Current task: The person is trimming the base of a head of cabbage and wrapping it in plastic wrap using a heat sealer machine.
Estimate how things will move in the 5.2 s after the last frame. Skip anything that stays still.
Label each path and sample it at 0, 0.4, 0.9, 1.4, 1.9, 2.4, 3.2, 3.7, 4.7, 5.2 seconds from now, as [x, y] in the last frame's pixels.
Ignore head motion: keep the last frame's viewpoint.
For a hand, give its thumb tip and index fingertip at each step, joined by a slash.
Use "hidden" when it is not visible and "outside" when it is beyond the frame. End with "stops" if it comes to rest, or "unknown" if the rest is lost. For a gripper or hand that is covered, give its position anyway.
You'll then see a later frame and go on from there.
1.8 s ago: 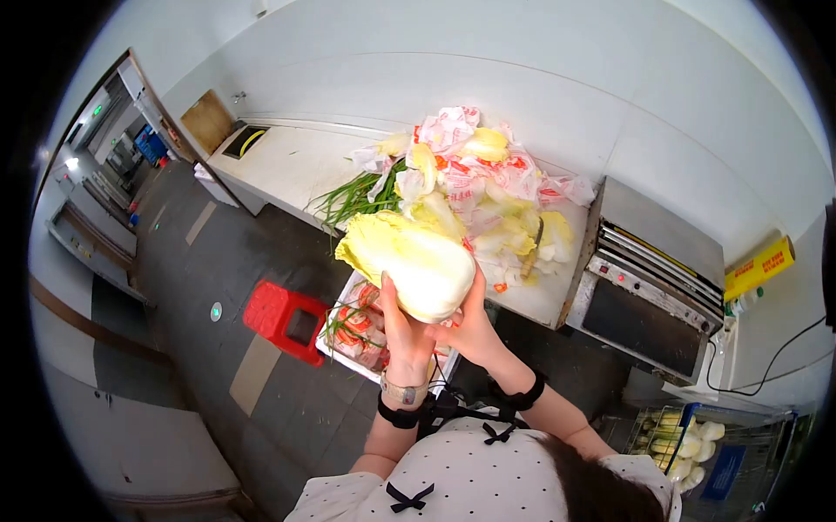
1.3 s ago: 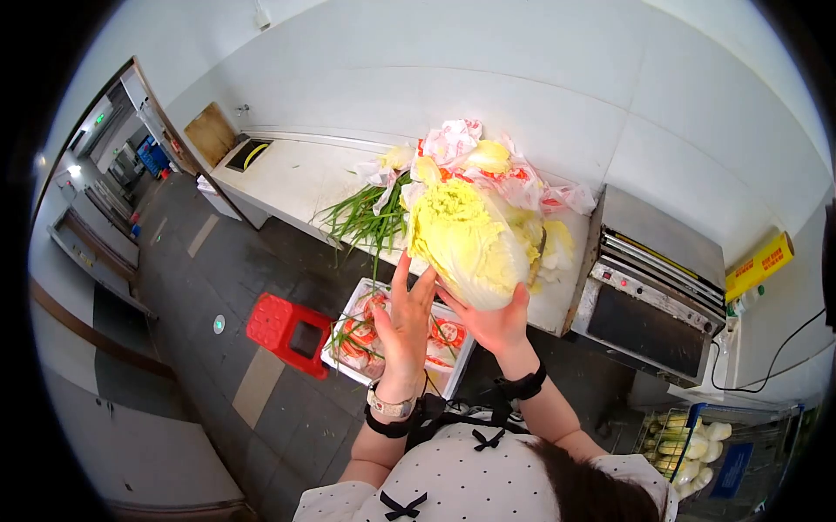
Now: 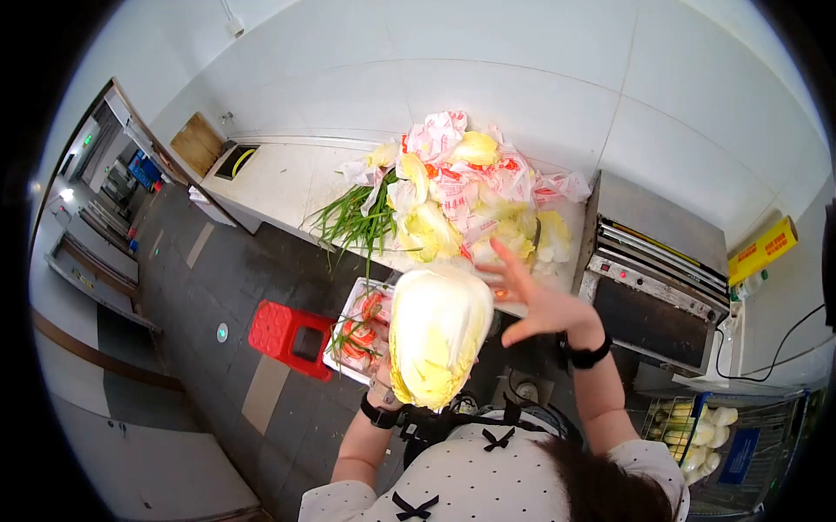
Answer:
head of napa cabbage: [439, 335] [461, 322] [482, 353] [509, 338] [466, 321] [427, 332] [444, 298] [463, 295] stops
curved knife with wooden handle: [534, 245] [534, 245] [534, 245] [534, 245] [534, 245] [537, 240] [507, 278] [500, 275] [488, 273] [488, 269]
left hand: [386, 313]/[450, 304] [467, 383]/[402, 297] [470, 387]/[427, 303] [452, 297]/[502, 296] [449, 320]/[480, 298] [409, 336]/[439, 310] [439, 315]/[428, 276] [460, 305]/[452, 279] [455, 302]/[450, 282] [453, 301]/[450, 281]
right hand: [502, 344]/[495, 239] [457, 386]/[501, 274] [468, 405]/[500, 312] [515, 401]/[538, 287] [573, 284]/[561, 273] [525, 262]/[539, 259] [512, 308]/[513, 308] [509, 301]/[516, 298] [499, 301]/[510, 299] [498, 296]/[510, 295]

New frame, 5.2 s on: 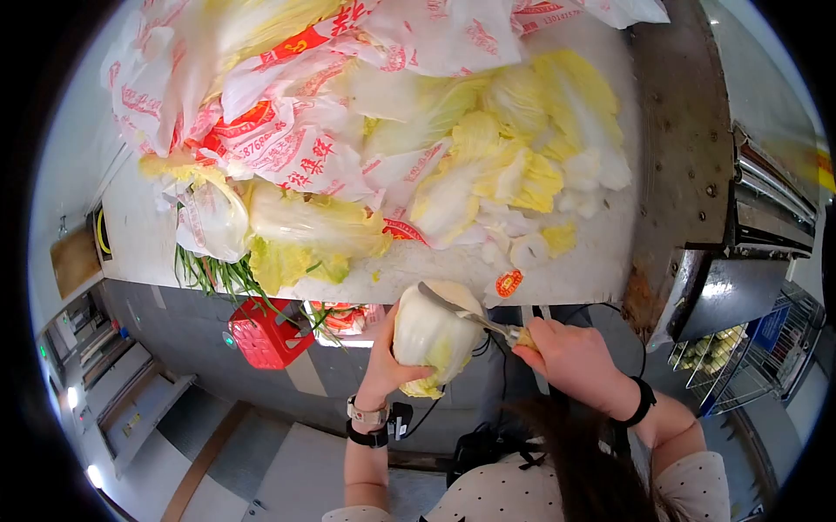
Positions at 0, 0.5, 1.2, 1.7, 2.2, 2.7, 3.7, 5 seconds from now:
head of napa cabbage: [436, 334] [437, 334] [438, 337] [438, 339] [418, 344] [389, 382] [410, 362] [455, 480]
curved knife with wooden handle: [478, 318] [491, 305] [477, 316] [483, 307] [474, 297] [489, 231] [521, 283] [562, 174]
left hand: [434, 372]/[404, 298] [434, 374]/[405, 300] [438, 375]/[409, 299] [437, 376]/[412, 301] [422, 369]/[417, 316] [362, 369]/[388, 344] [386, 393]/[425, 371] outside
right hand: [516, 353]/[540, 341] [522, 344]/[545, 337] [512, 351]/[540, 342] [513, 341]/[537, 334] [504, 327]/[522, 312] [548, 266]/[545, 230] [572, 283]/[597, 250] [639, 435]/[618, 413]

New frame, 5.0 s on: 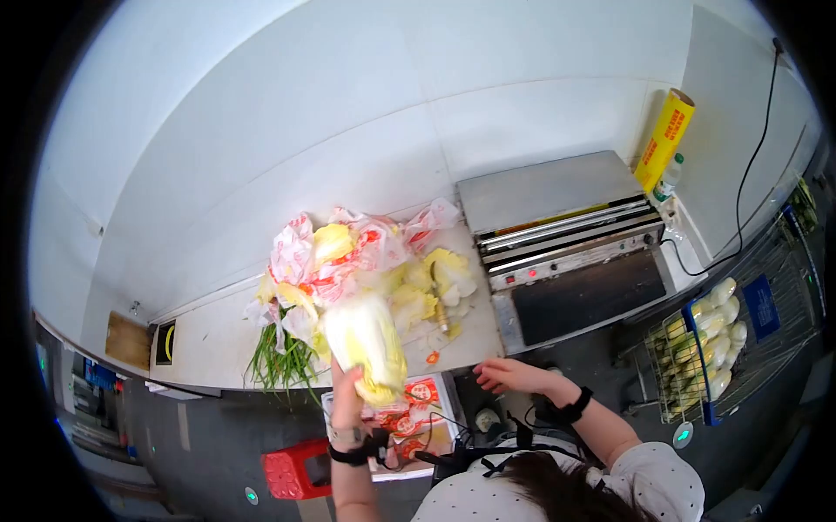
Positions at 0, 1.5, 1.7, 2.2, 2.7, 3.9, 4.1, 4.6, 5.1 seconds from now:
head of napa cabbage: [366, 345] [572, 186] [568, 188] [557, 190] stops
sheet of clear plastic wrap: hidden hidden hidden hidden hidden [564, 218] [567, 217] [582, 216] [599, 210]
left hand: [360, 368]/[347, 337] [577, 193]/[576, 160] [575, 179]/[567, 155] [527, 176]/[534, 152] [476, 254]/[469, 239] [513, 237]/[511, 231] [531, 233]/[528, 229] [571, 233]/[568, 228] [585, 224]/[585, 218]
right hand: [483, 370]/[475, 372] [640, 276]/[632, 274] [647, 248]/[643, 246] [661, 229]/[662, 217] [622, 211]/[624, 212] [615, 205]/[617, 205] [611, 207]/[613, 207] [613, 211]/[615, 211] [612, 201]/[612, 202]

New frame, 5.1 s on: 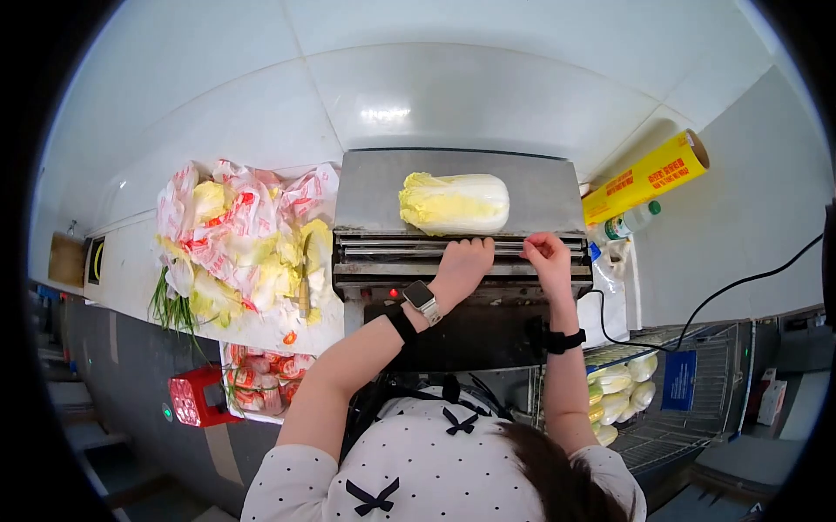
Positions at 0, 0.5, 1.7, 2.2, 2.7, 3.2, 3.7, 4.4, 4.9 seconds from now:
sheet of clear plastic wrap: [503, 248] [498, 246] [469, 240] [454, 240] stops
left hand: [478, 259]/[479, 253] [472, 259]/[473, 256] [411, 260]/[408, 254] [375, 215]/[372, 213] [366, 247]/[372, 246] [367, 252]/[373, 249] [392, 258]/[387, 249] [387, 252]/[390, 247] [393, 259]/[388, 252]
right hand: [526, 243]/[527, 243] [518, 253]/[522, 247] [529, 229]/[533, 229] [528, 230]/[532, 230] [528, 230]/[533, 228] [528, 228]/[533, 228] [527, 227]/[532, 227] [530, 233]/[534, 232] [530, 239]/[534, 238]

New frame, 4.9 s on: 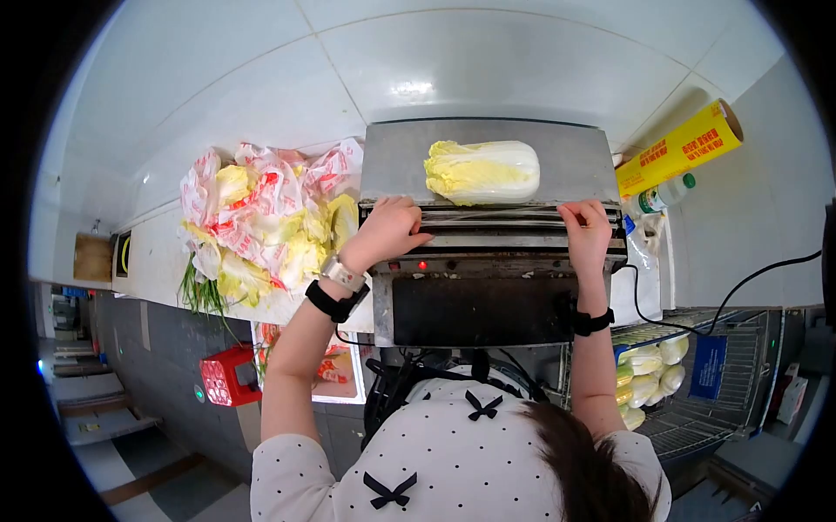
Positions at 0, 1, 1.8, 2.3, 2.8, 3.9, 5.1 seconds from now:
sheet of clear plastic wrap: [486, 214] [485, 210] [483, 214] [483, 232] [489, 234] [493, 259] [484, 172]
left hand: [420, 230]/[414, 223] [407, 225]/[407, 223] [412, 217]/[403, 215] [393, 232]/[394, 228] [379, 244]/[381, 236] [305, 258]/[316, 235] [457, 178]/[457, 133]
right hand: [562, 209]/[566, 208] [563, 204]/[567, 204] [563, 209]/[566, 208] [571, 245]/[575, 244] [590, 247]/[595, 245] [669, 264]/[677, 266] [537, 153]/[516, 134]

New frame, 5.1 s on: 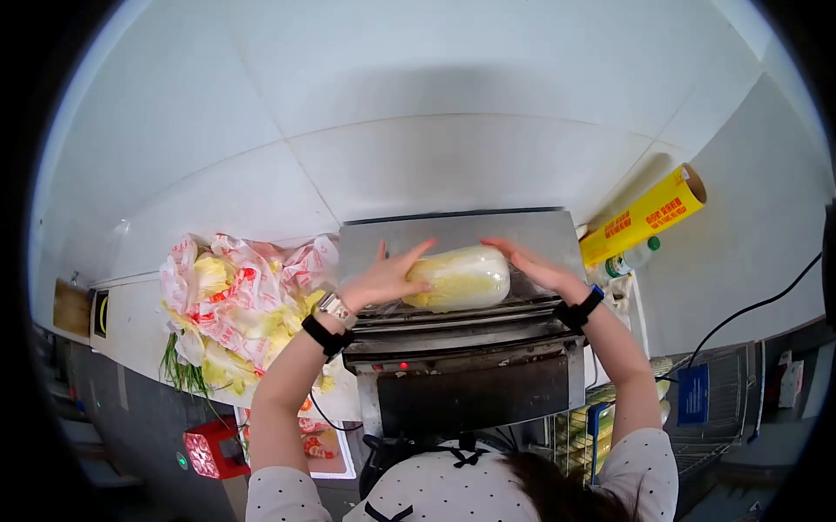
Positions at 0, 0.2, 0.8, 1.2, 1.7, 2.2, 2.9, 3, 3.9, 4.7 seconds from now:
head of napa cabbage: [456, 279] [461, 280] [464, 314] [468, 390] [460, 416] [474, 467] [485, 480] [486, 486] [477, 462] [481, 462]
sheet of clear plastic wrap: [457, 282] [461, 284] [462, 313] [464, 366] [458, 394] [473, 461] [476, 469] [478, 476] [471, 449] [479, 450]
left hand: [432, 290]/[429, 241] [423, 323]/[433, 248] [430, 333]/[425, 290] [438, 406]/[426, 368] [441, 420]/[421, 396] [445, 478]/[450, 444] [454, 502]/[463, 462] [453, 502]/[462, 463] [413, 443]/[404, 426] [445, 447]/[449, 440]
right hand: [506, 262]/[486, 238] [500, 309]/[494, 247] [499, 318]/[500, 280] [505, 390]/[512, 360] [493, 410]/[491, 393] [522, 457]/[507, 446] [498, 442]/[506, 435] [493, 442]/[498, 429] [480, 428]/[462, 434] [494, 414]/[472, 424]

